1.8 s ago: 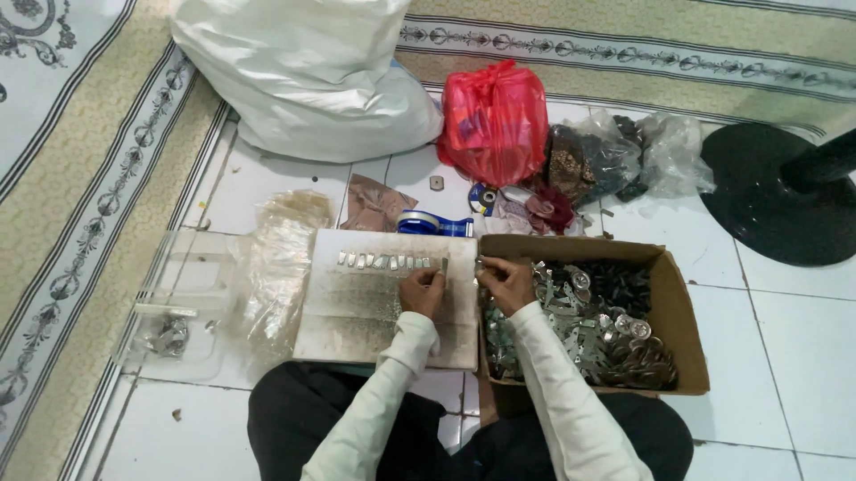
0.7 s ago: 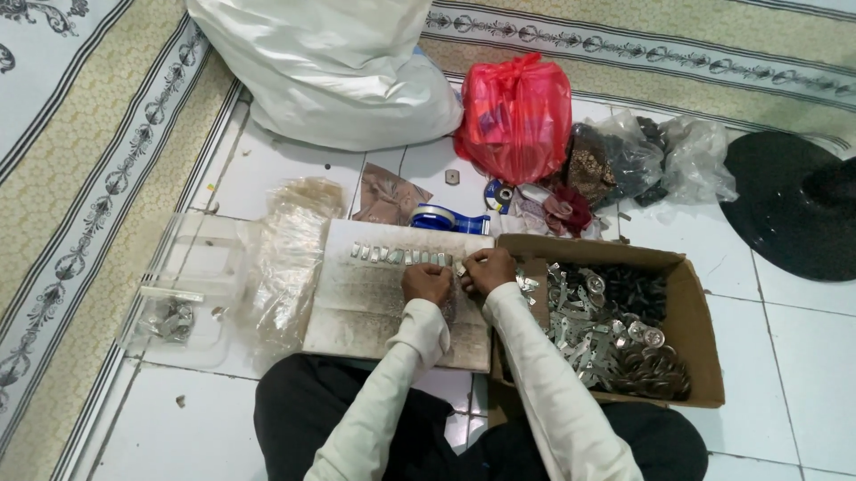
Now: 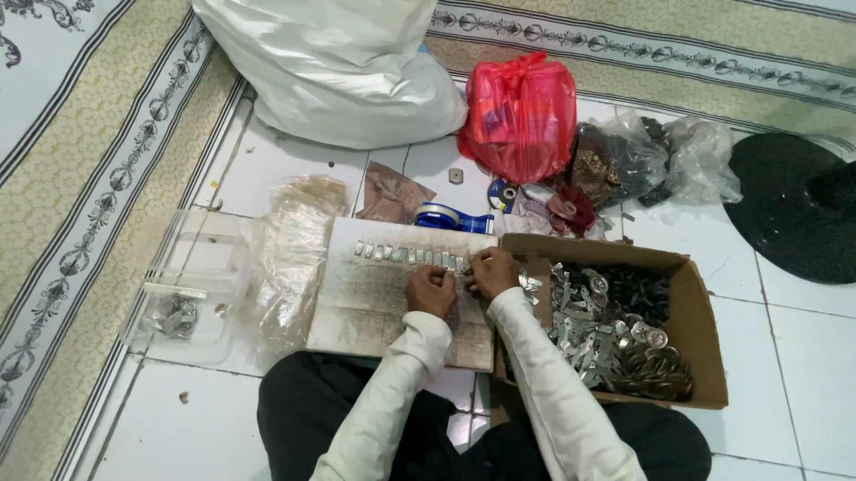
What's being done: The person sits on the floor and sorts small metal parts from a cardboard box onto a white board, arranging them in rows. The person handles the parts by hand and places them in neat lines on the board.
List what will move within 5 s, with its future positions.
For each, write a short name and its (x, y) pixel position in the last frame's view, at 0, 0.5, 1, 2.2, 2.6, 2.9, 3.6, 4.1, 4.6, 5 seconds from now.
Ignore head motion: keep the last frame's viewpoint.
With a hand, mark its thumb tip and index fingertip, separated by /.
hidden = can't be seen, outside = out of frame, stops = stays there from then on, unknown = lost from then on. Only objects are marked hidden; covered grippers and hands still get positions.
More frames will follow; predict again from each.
small silver metal clip: hidden hidden hidden hidden hidden hidden hidden hidden (454, 270) (358, 264)
small silver metal clip: hidden hidden hidden hidden hidden hidden hidden hidden (504, 287) (392, 271)
left hand: (448, 275)/(445, 273) (447, 276)/(444, 273) (500, 281)/(503, 278) (541, 289)/(542, 280) (540, 279)/(537, 273) (544, 281)/(542, 271) (547, 284)/(546, 276) (548, 286)/(545, 273) (464, 272)/(461, 260) (358, 267)/(354, 257)
right hand: (471, 260)/(470, 262) (475, 259)/(471, 255) (545, 277)/(539, 267) (539, 294)/(542, 286) (539, 298)/(544, 282) (556, 288)/(562, 277) (548, 289)/(551, 281) (543, 293)/(548, 281) (492, 291)/(497, 281) (388, 273)/(387, 263)

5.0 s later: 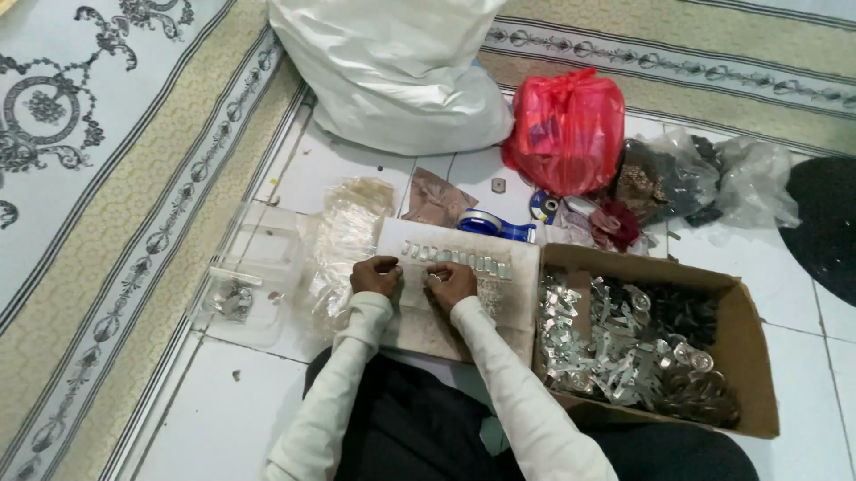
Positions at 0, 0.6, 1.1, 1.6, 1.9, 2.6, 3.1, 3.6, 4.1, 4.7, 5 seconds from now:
small silver metal clip: (432, 277) (404, 267) (401, 269) (416, 270) stops
left hand: (400, 271)/(396, 260) (396, 262)/(396, 255) (396, 265)/(393, 258) (396, 269)/(394, 260) (412, 264)/(409, 259) (551, 309)/(553, 308) (560, 303)/(555, 302) (579, 302)/(580, 294) (590, 297)/(590, 281) (584, 291)/(585, 288) (582, 283)/(582, 282)
right hand: (428, 278)/(428, 269) (412, 265)/(413, 256) (409, 269)/(420, 258) (422, 266)/(420, 258) (461, 259)/(462, 254) (581, 311)/(576, 299) (572, 309)/(570, 304) (586, 302)/(590, 300) (588, 298)/(589, 297) (592, 298)/(598, 292) (592, 306)/(594, 294)

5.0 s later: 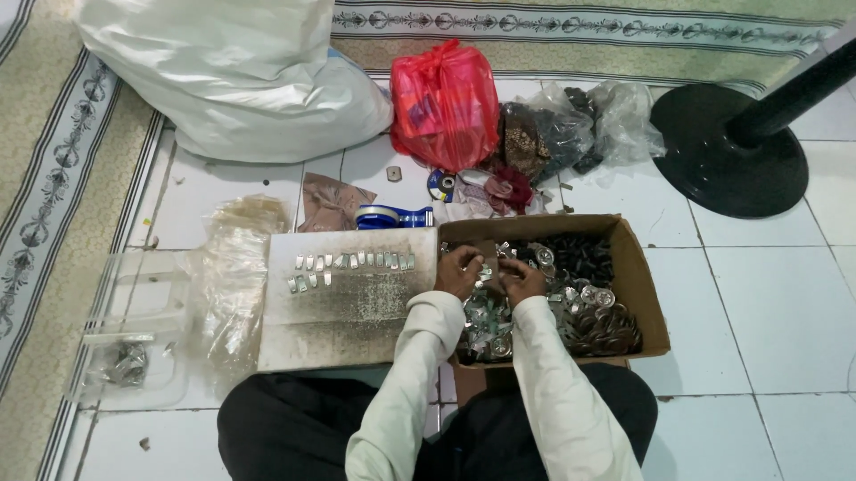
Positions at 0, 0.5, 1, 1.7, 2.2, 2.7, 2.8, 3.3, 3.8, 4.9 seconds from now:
small silver metal clip: hidden hidden hidden hidden (469, 264) (352, 285) (344, 285) stops
small silver metal clip: hidden hidden hidden hidden (481, 259) (379, 284) (370, 282) (344, 281) stops
left hand: (479, 253)/(481, 251) (475, 252)/(481, 246) (477, 251)/(483, 246) (479, 252)/(483, 247) (466, 261)/(470, 252) (351, 286)/(349, 280) (343, 288)/(340, 281) (341, 282)/(336, 279) (355, 294)/(345, 285) (387, 289)/(388, 282)
right hand: (499, 271)/(499, 260) (495, 285)/(492, 271) (495, 279)/(489, 264) (489, 285)/(495, 257) (488, 261)/(487, 252) (386, 288)/(389, 280) (369, 285)/(371, 277) (349, 283)/(347, 276) (357, 277)/(359, 271) (449, 266)/(449, 257)

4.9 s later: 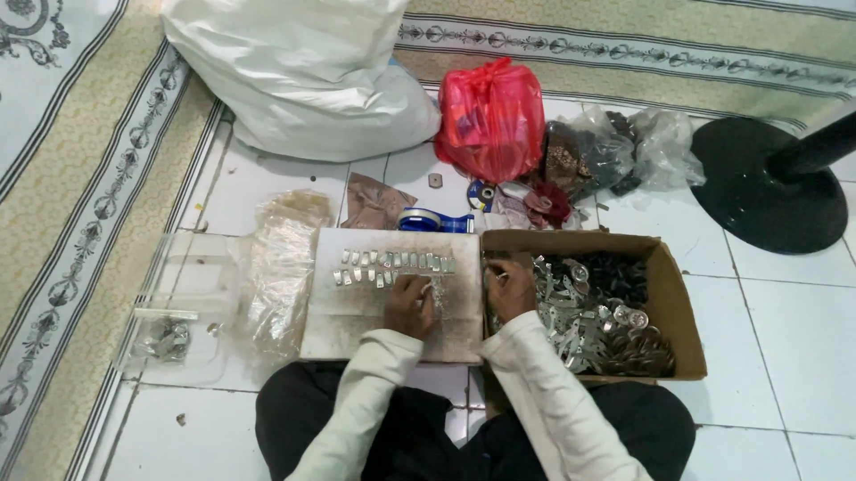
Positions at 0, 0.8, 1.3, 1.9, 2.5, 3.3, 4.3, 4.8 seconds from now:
small silver metal clip: hidden hidden hidden (504, 272) (415, 281) stops
small silver metal clip: hidden hidden hidden (513, 274) (427, 282) stops
left hand: (427, 289)/(429, 282) (503, 282)/(499, 286) (513, 275)/(503, 269) (503, 276)/(501, 264) (414, 287)/(411, 281) (413, 282)/(410, 278) (502, 289)/(503, 287) (510, 278)/(507, 276)
right hand: (488, 272)/(488, 262) (521, 288)/(519, 281) (519, 279)/(520, 276) (523, 277)/(523, 262) (431, 287)/(425, 276) (426, 282)/(424, 274) (527, 291)/(524, 283) (522, 291)/(518, 288)

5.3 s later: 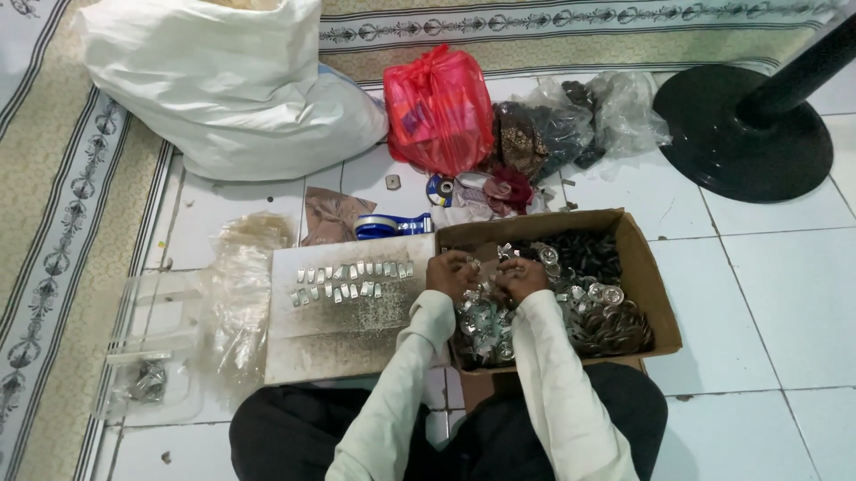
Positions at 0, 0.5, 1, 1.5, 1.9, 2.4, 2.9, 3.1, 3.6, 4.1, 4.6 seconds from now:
small silver metal clip: hidden (472, 266) (401, 282) (393, 284) stops
small silver metal clip: hidden (481, 266) (423, 284) (398, 281) (406, 283) stops
left hand: (477, 265)/(473, 257) (475, 267)/(469, 260) (399, 288)/(402, 281) (394, 287)/(392, 283) (388, 289)/(384, 284) (406, 290)/(402, 284) (474, 291)/(478, 295) (476, 287)/(477, 294) (481, 260)/(478, 253) (484, 269)/(487, 260) (493, 259)/(492, 251)
right hand: (494, 276)/(500, 264) (478, 269)/(482, 263) (423, 285)/(425, 282) (400, 283)/(400, 277) (408, 284)/(408, 275) (428, 272)/(431, 267) (495, 288)/(495, 269) (496, 288)/(494, 278) (493, 271)/(495, 272) (497, 266)/(499, 254) (498, 262)/(501, 254)

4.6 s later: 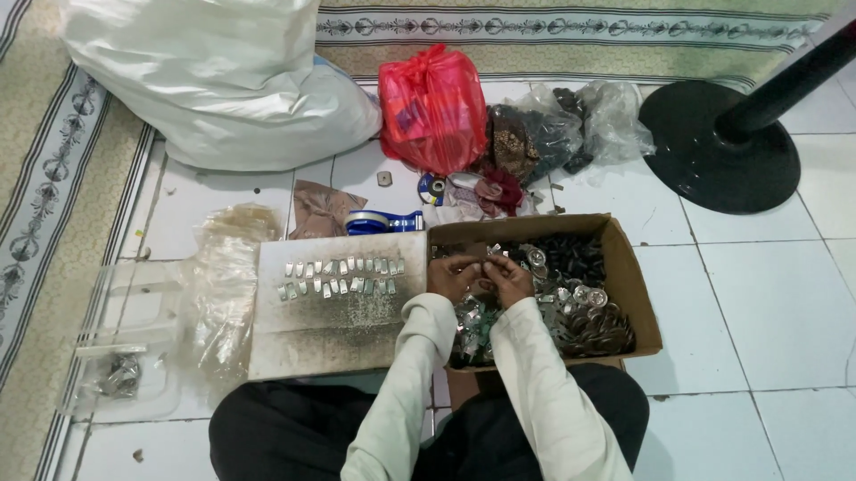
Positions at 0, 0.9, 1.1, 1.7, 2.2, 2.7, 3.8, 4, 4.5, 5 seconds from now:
small silver metal clip: hidden (481, 261) (460, 270) (409, 292) (406, 285) (396, 288) stops
small silver metal clip: hidden (466, 266) (448, 273) (391, 301) (357, 312) (298, 320) (278, 316) stops
small silver metal clip: hidden hidden hidden hidden hidden (304, 317) (286, 315) stops
left hand: (480, 262)/(479, 254) (476, 265)/(472, 258) (453, 273)/(447, 266) (396, 299)/(390, 296) (366, 312)/(360, 309) (312, 322)/(305, 318) (369, 294)/(369, 287) (454, 300)/(463, 290) (458, 297)/(454, 305) (463, 307)/(457, 307)
right hand: (484, 265)/(487, 257) (487, 261)/(488, 250) (461, 267)/(462, 261) (413, 292)/(414, 285) (405, 288)/(411, 279) (306, 322)/(299, 307) (433, 277)/(431, 266) (467, 289)/(471, 283) (468, 302)/(463, 297) (471, 290)/(476, 283)

